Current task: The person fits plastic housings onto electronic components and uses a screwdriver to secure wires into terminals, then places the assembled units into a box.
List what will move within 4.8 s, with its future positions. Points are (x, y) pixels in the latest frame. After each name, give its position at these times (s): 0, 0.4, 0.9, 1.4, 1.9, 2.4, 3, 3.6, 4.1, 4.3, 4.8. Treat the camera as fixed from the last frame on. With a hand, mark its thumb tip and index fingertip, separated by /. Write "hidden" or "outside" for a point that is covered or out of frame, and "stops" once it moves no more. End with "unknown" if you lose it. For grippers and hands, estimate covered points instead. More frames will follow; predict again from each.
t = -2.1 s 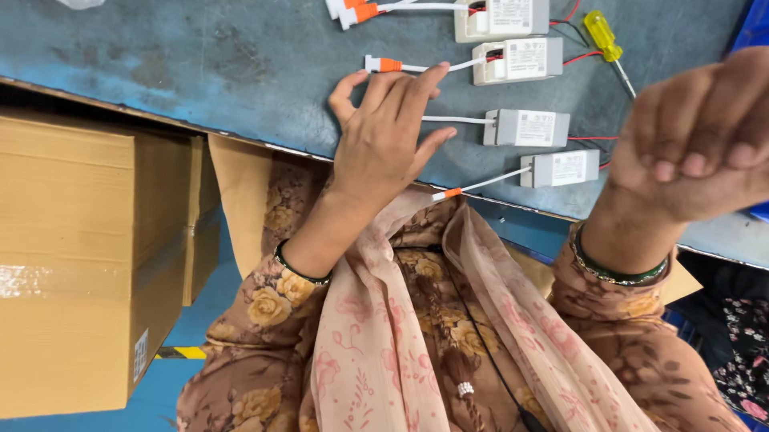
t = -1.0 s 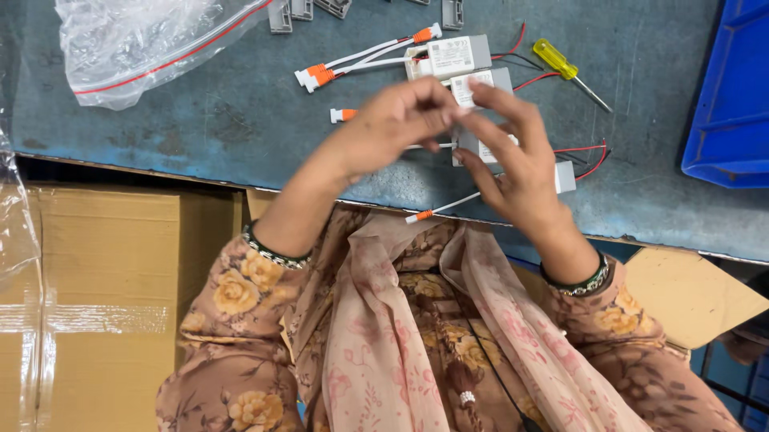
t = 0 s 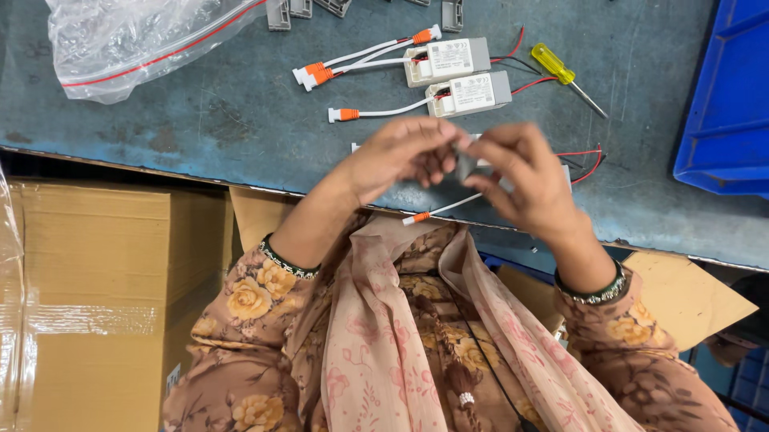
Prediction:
white and grey LED driver with orange connector: (469, 94) (473, 90) (470, 103) (470, 105) (482, 103) (482, 103) (482, 103) (482, 103) (494, 103) (489, 106) (498, 108)
small grey plastic end cap: (469, 166) (464, 83) (450, 104) (449, 105) (437, 100) (437, 100) (437, 100) (457, 102) (471, 103) (471, 104) (494, 111)
left hand: (444, 131)/(455, 145) (453, 129)/(445, 66) (444, 131)/(434, 58) (445, 127)/(434, 59) (358, 82)/(325, 50) (364, 86)/(346, 59) (363, 84)/(350, 60) (375, 86)/(366, 66) (367, 84)/(361, 63) (366, 83)/(361, 63) (369, 84)/(368, 65)
right hand: (467, 181)/(467, 143) (468, 107)/(463, 60) (457, 128)/(449, 81) (467, 126)/(460, 86) outside/(486, 62) outside/(512, 45) outside/(691, 16) (492, 8)/(513, 69) (487, 131)/(486, 83) (488, 132)/(493, 94) (492, 136)/(514, 89)

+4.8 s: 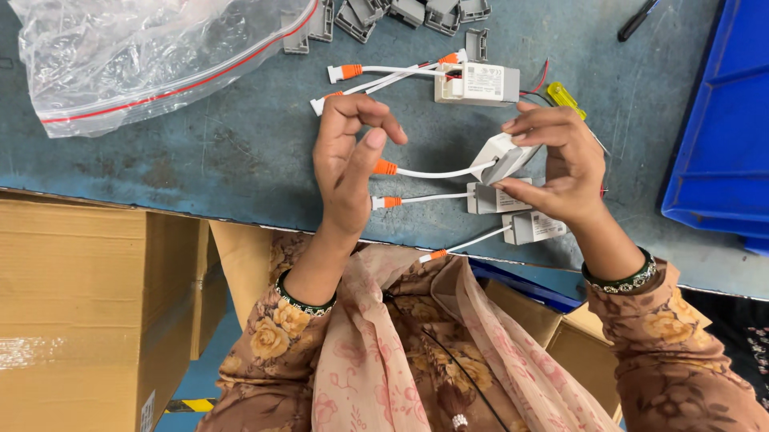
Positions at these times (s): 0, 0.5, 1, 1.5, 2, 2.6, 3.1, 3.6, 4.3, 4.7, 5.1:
white and grey LED driver with orange connector: (505, 157) (510, 155) (505, 155) (494, 165) (487, 180) (475, 181) (470, 146) (486, 166) (499, 185) (489, 172) (483, 181)
small grey plastic end cap: (505, 164) (518, 156) (508, 152) (496, 161) (492, 176) (464, 183) (464, 145) (495, 169) (505, 194) (499, 176) (485, 185)
left hand: (381, 134)/(379, 112) (387, 142)/(400, 131) (433, 201)/(429, 143) (429, 161)/(436, 154) (421, 154)/(433, 153) (448, 194)/(454, 164) (441, 170)/(447, 128) (484, 190)/(480, 114) (484, 202)/(506, 126) (490, 208)/(477, 104) (466, 185)/(476, 156)
right hand: (494, 181)/(520, 139) (511, 179)/(520, 132) (519, 171)/(503, 130) (511, 179)/(490, 142) (510, 189)/(484, 154) (476, 201)/(471, 159) (474, 163)/(466, 122) (502, 182)/(471, 130) (504, 203)/(477, 159) (508, 168)/(469, 138) (488, 184)/(466, 161)

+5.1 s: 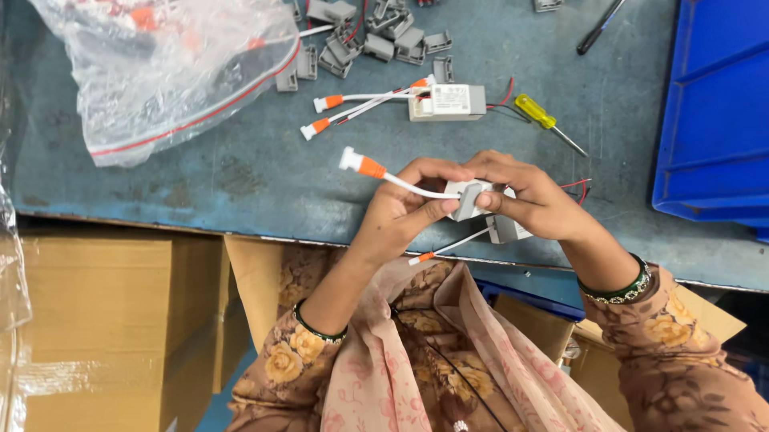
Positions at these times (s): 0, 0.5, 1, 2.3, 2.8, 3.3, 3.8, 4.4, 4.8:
white and grey LED driver with orange connector: (469, 198) (504, 165) (518, 150) (628, 55) (622, 67) (605, 74) (615, 59) (621, 54) (608, 59)
small grey plastic end cap: (469, 200) (492, 152) (529, 141) (651, 47) (641, 55) (630, 50) (635, 47) (608, 61) (596, 65)
tiny white plastic piece: hidden hidden hidden hidden outside outside outside outside (600, 46)
left hand: (455, 203)/(461, 177) (389, 172)/(380, 141) (389, 170)/(389, 151) outside outside outside outside (640, 23)/(638, 13) (610, 50)/(596, 37)
right hand: (477, 201)/(456, 183) (511, 153)/(491, 147) (544, 133)/(512, 125) (665, 47)/(643, 13) (661, 57)/(635, 29) (640, 62)/(611, 47) (651, 57)/(635, 25) (631, 67)/(621, 25) (614, 71)/(608, 33)

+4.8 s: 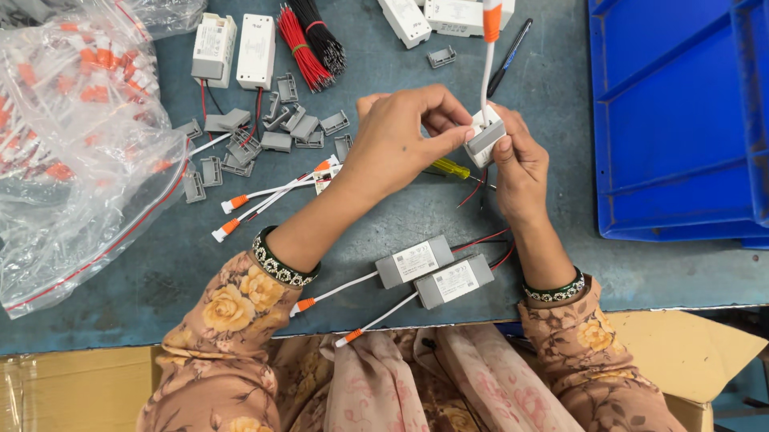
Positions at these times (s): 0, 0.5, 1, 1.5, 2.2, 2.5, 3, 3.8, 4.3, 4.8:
white and grey LED driver with orange connector: (454, 281) (454, 281) (454, 281) (454, 281) (454, 281) (454, 281) (454, 281) (575, 308) outside hidden
white and grey LED driver with orange connector: (415, 262) (415, 262) (415, 262) (415, 262) (415, 262) (415, 262) (415, 262) (552, 277) outside hidden
white and grey LED driver with orange connector: (485, 136) (471, 140) (465, 151) (466, 146) (458, 157) (454, 161) (423, 226) (544, 248) (651, 430) hidden
small grey plastic end cap: (487, 138) (474, 143) (472, 154) (477, 147) (467, 153) (453, 156) (408, 234) hidden hidden hidden
tiny white plastic piece: (469, 132) hidden hidden hidden hidden (400, 207) stops
left hand: (471, 136)/(460, 128) (456, 140)/(456, 129) (455, 150)/(451, 143) (446, 143)/(455, 138) (442, 155)/(441, 142) (365, 190)/(365, 175) (300, 282)/(296, 270) (293, 300)/(286, 293) (292, 308)/(285, 302) (299, 289)/(295, 286)
right hand: (499, 140)/(487, 110) (486, 144)/(473, 115) (481, 152)/(466, 125) (488, 141)/(466, 120) (477, 144)/(452, 129) (462, 149)/(445, 142) (440, 250)/(410, 207) (588, 333)/(559, 235) outside/(670, 429) (560, 276)/(565, 271)

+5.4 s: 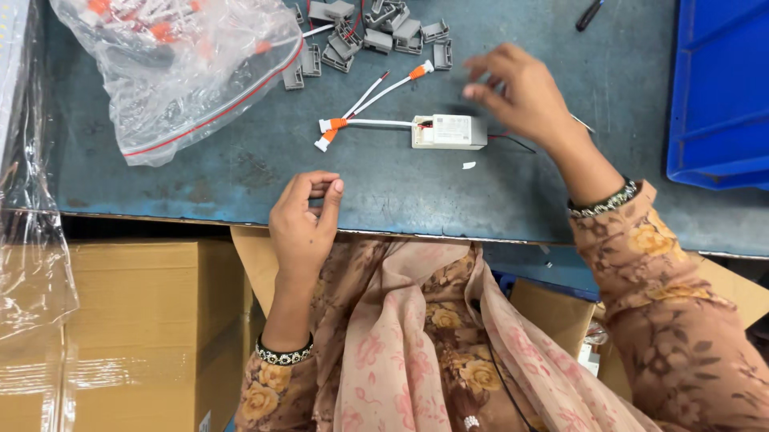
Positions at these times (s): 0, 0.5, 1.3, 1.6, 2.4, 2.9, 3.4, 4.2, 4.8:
small grey plastic end cap: (442, 55) (438, 100) (422, 196) (432, 189) (405, 132) (403, 139) (408, 141) (420, 139) (413, 133)
left hand: (338, 181)/(330, 177) (352, 182)/(351, 168) (422, 188)/(435, 190) (418, 181)/(443, 169) (386, 128)/(384, 127) (385, 141)/(383, 141) (382, 141)/(386, 137) (381, 141)/(385, 140) (390, 136)/(377, 131)
right hand: (465, 94)/(465, 66) (452, 116)/(444, 83) (428, 211)/(423, 161) (448, 188)/(449, 172) (428, 148)/(412, 108) (431, 157)/(414, 120) (431, 158)/(415, 124) (439, 154)/(422, 129) (439, 127)/(434, 89)

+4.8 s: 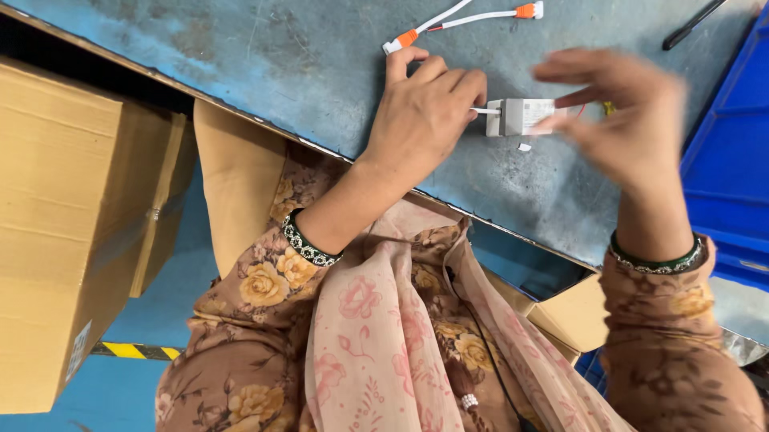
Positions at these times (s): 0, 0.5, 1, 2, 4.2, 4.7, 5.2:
white and grey LED driver with orange connector: (525, 118) (514, 117) (499, 119) (603, 97) hidden hidden hidden
small grey plastic end cap: (513, 116) (513, 116) (546, 109) (613, 94) hidden hidden hidden
pair of white LED drivers with red and black wires: hidden hidden hidden hidden hidden outside (567, 86)
left hand: (477, 108)/(473, 97) (473, 105)/(466, 92) (475, 106)/(471, 90) (514, 142)/(517, 137) (388, 84)/(391, 48) outside outside
right hand: (551, 124)/(563, 78) (652, 12)/(599, 80) (613, 4)/(565, 74) (585, 125)/(622, 90) unknown

